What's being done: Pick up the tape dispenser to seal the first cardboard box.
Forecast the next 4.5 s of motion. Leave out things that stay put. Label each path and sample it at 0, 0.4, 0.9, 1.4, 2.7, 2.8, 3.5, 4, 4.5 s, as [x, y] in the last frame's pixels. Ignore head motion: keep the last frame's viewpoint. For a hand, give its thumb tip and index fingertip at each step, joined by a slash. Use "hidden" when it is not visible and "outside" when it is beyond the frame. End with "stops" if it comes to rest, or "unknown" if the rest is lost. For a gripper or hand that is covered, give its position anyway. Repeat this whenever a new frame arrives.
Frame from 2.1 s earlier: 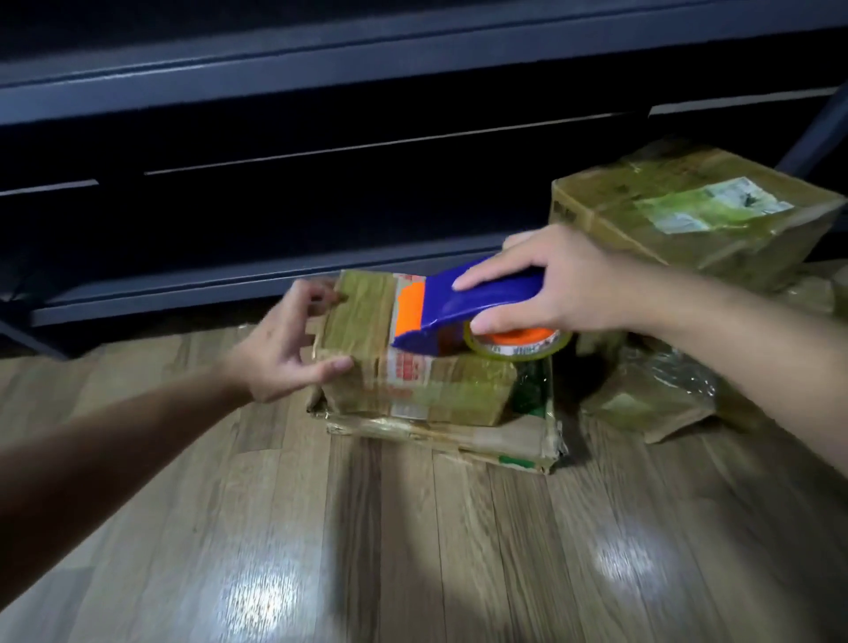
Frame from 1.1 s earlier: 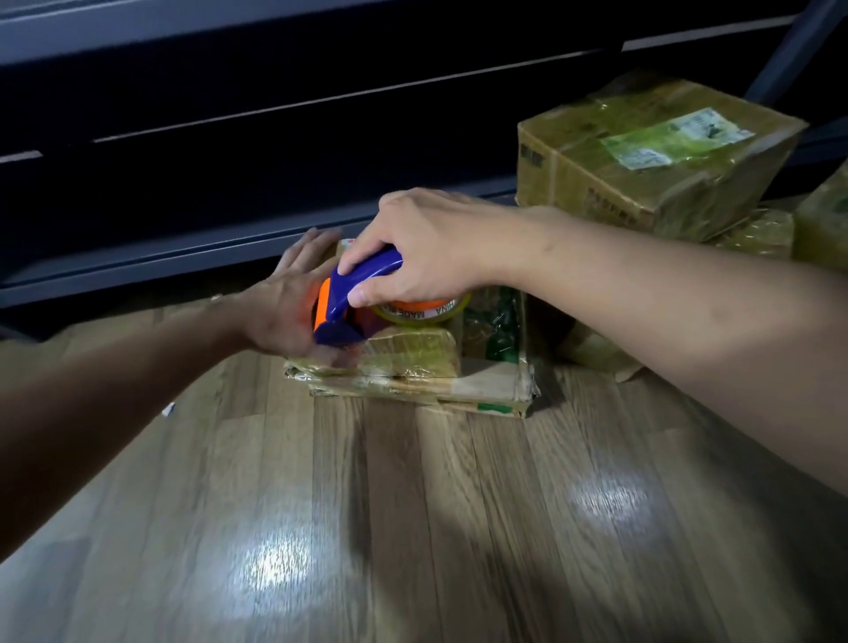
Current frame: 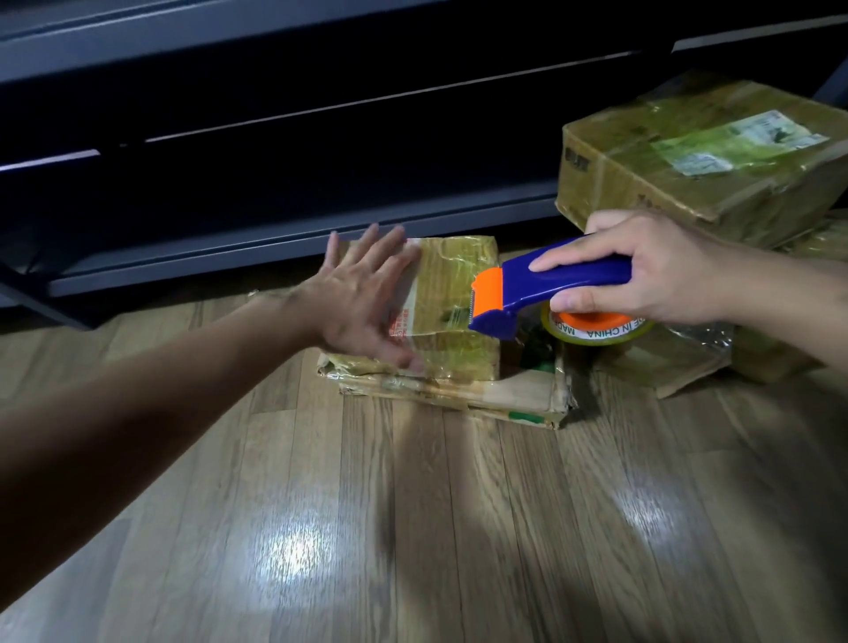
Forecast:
blue and orange tape dispenser: [556, 289] [540, 283] [481, 312] [500, 340] [416, 233] [420, 234] [462, 256] [383, 261] [352, 310]
small taped box with white label: [421, 308] [400, 300] [344, 310] [343, 312] [377, 316] [378, 316] [335, 291] [384, 305] [414, 333]
left hand: [424, 363]/[416, 240] [458, 352]/[488, 228] [409, 363]/[426, 249] [401, 365]/[415, 256] [382, 321]/[373, 179] [380, 324]/[377, 185] [326, 234]/[341, 186] [329, 226]/[330, 217] [347, 297]/[359, 310]
right hand: [563, 298]/[529, 261] [543, 292]/[511, 254] [483, 324]/[454, 277] [507, 369]/[483, 323] [383, 255]/[359, 208] [391, 255]/[363, 206] [467, 270]/[427, 206] [359, 289]/[336, 225] [316, 333]/[306, 289]

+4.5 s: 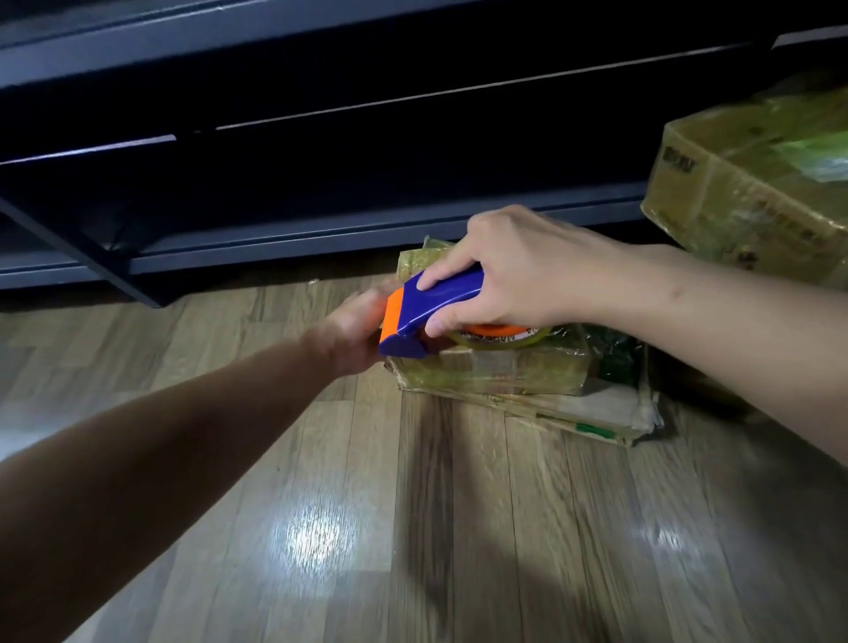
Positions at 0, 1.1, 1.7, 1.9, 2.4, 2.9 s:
blue and orange tape dispenser: [453, 308] [555, 285] [683, 303] [685, 308] [722, 316] [755, 332]
small taped box with white label: [490, 334] [496, 317] [504, 310] stops
left hand: [425, 292]/[433, 306] [498, 358]/[472, 256] [511, 355]/[486, 251] [578, 372]/[572, 256] [580, 377]/[564, 258] [577, 379]/[567, 261]
right hand: [419, 329]/[404, 283] [517, 298]/[495, 255] [672, 320]/[631, 274] [675, 325]/[631, 279] [729, 345]/[673, 286] [789, 346]/[700, 285]

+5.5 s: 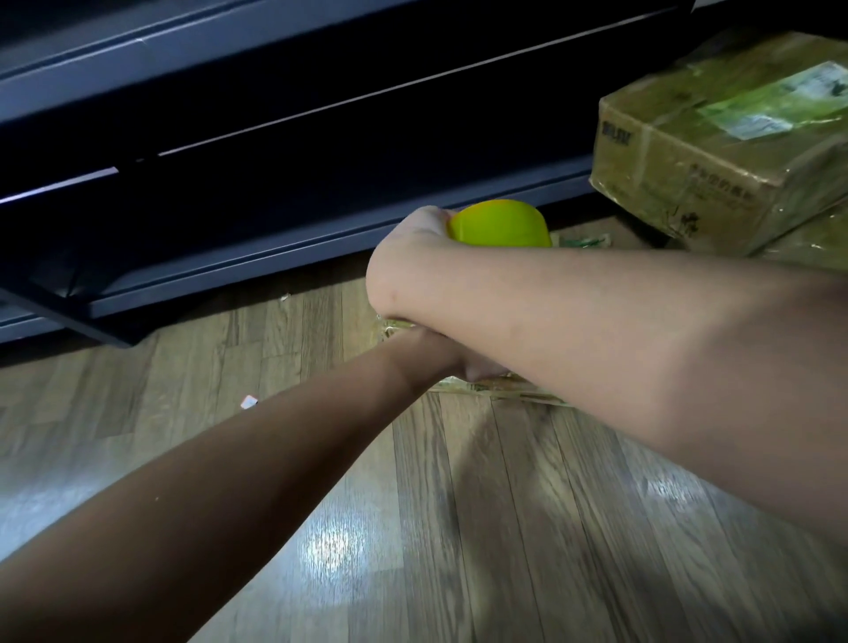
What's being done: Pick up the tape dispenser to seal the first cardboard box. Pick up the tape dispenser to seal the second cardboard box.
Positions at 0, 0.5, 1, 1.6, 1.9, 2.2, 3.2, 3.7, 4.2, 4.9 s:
blue and orange tape dispenser: hidden hidden [785, 314] [630, 284] [591, 263] [587, 265] [576, 276] stops
small taped box with white label: hidden hidden [482, 308] [488, 307] [478, 303] [488, 302] [379, 269] [225, 349] [222, 350] [231, 355]
flat cardboard box with green tree print: [501, 355] [501, 355] [501, 355] [501, 355] [501, 355] [501, 355] [501, 355] [501, 355] [501, 355] [515, 338]

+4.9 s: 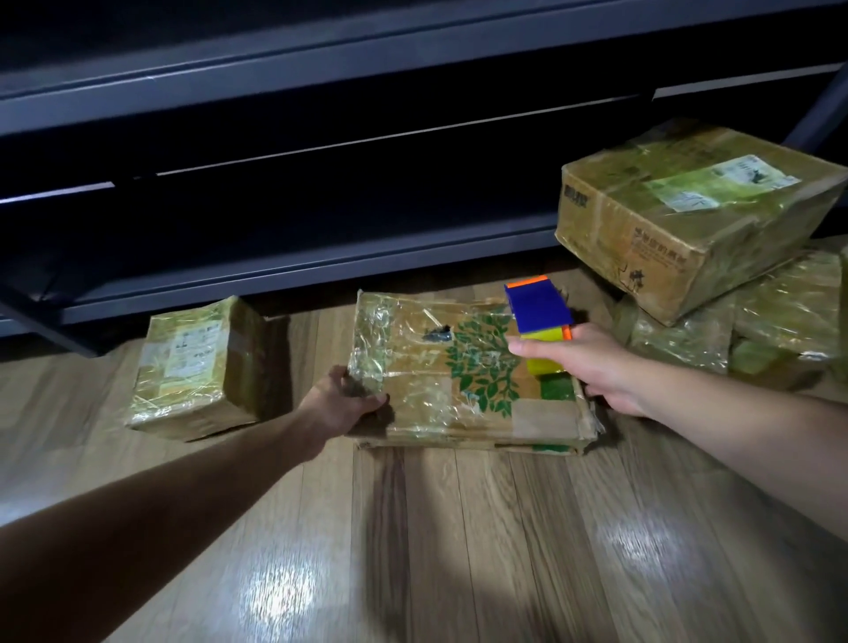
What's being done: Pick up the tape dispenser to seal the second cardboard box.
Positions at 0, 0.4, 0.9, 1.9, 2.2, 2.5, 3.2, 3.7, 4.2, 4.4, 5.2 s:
blue and orange tape dispenser: [541, 321] [528, 366] [525, 363] [525, 363] [525, 363] [525, 363] [525, 363] [525, 363] [520, 353] [526, 354] [567, 255]
flat cardboard box with green tree print: [470, 371] [457, 437] [449, 426] stops
left hand: [385, 398]/[362, 376] [382, 419]/[315, 380] [437, 434]/[417, 373] [355, 420]/[345, 397] [350, 411]/[348, 373] [370, 413]/[371, 386] [487, 425]/[452, 366] [504, 454]/[479, 391] [341, 391]/[293, 373] [342, 423]/[338, 413] [355, 410]/[339, 387]
right hand: [503, 347]/[524, 345] [503, 422]/[523, 412] [525, 467]/[552, 401] [528, 462]/[547, 413] [527, 462]/[553, 406] [528, 463]/[553, 406] [528, 465]/[541, 420] [515, 463]/[554, 372] [495, 385]/[520, 333] [500, 378]/[528, 325] [545, 229]/[554, 235]

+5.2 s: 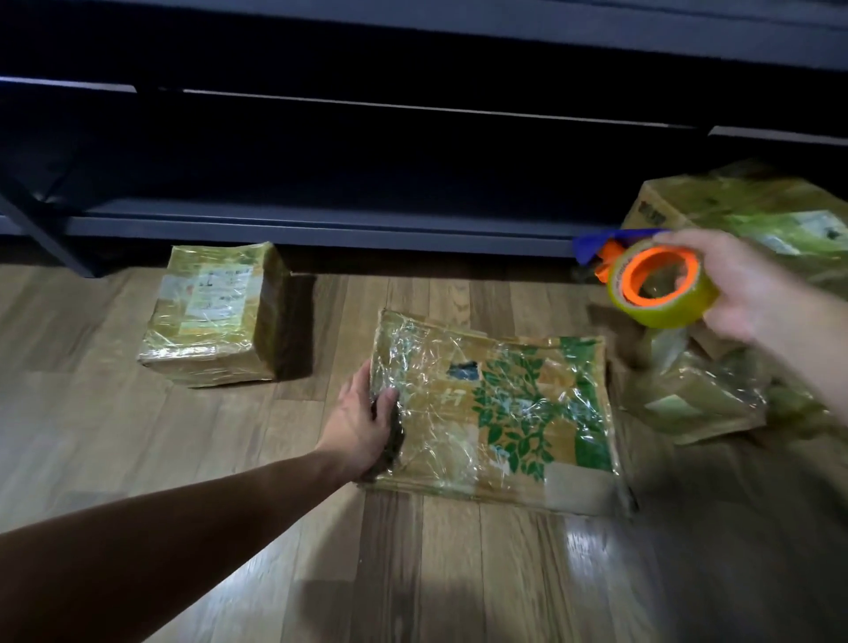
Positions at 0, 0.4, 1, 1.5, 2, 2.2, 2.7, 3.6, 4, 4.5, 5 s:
blue and orange tape dispenser: [644, 272] [436, 284] [391, 327] [421, 334] [444, 350] [486, 362] [502, 366] [501, 372] [591, 398] [606, 406] [573, 373]
flat cardboard box with green tree print: [493, 414] [491, 416] [490, 419] [502, 436] [507, 438] [506, 439] [509, 435] [509, 446] [497, 449] [505, 446] [480, 424]
left hand: [392, 386]/[372, 359] [395, 385]/[371, 357] [398, 390]/[374, 360] [401, 385]/[394, 357] [397, 389]/[399, 363] [398, 388]/[388, 348] [405, 385]/[395, 324] [457, 333]/[436, 330] [452, 338]/[426, 332] [513, 424]/[498, 354] [533, 498]/[501, 368]
right hand: [644, 241]/[648, 249] [424, 287]/[418, 256] [377, 334]/[355, 315] [415, 350]/[392, 317] [449, 377]/[427, 331] [496, 392]/[472, 345] [514, 398]/[490, 348] [515, 398]/[490, 354] [612, 425]/[577, 382] [614, 425]/[582, 388] [577, 400]/[549, 354]

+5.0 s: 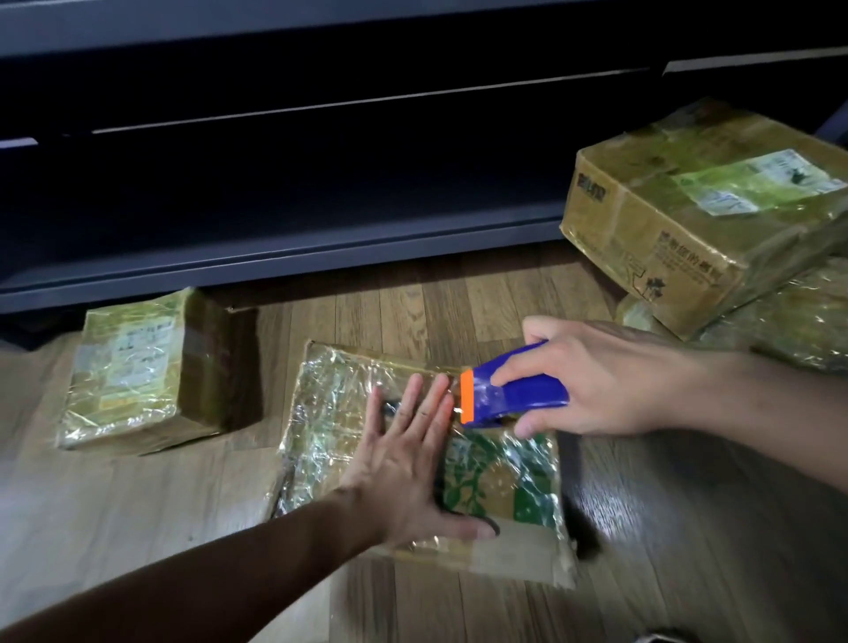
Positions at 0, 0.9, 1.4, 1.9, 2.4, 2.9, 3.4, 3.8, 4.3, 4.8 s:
blue and orange tape dispenser: [519, 388] [551, 339] [557, 349] [550, 345] [550, 341] [465, 47] [269, 209] [213, 243] [407, 238] [336, 264]
flat cardboard box with green tree print: [424, 461] [375, 432] [379, 429] [372, 428] [371, 426] [470, 308] [303, 433] [279, 467] [208, 412] [201, 425]
left hand: [492, 535]/[447, 389] [450, 479]/[383, 365] [534, 412]/[460, 318] [505, 399]/[451, 336] [497, 401]/[474, 393] [402, 204]/[383, 290] [231, 333]/[200, 436] [468, 497]/[417, 434] [355, 481]/[279, 507] [252, 345]/[189, 199]
right hand: [513, 431]/[485, 375] [578, 362]/[531, 328] [589, 371]/[536, 324] [577, 341]/[527, 310] [573, 340]/[519, 309] [349, 49]/[350, 38] [143, 223]/[151, 186] [76, 276]/[97, 236] [388, 236]/[345, 188] [320, 287]/[290, 206]

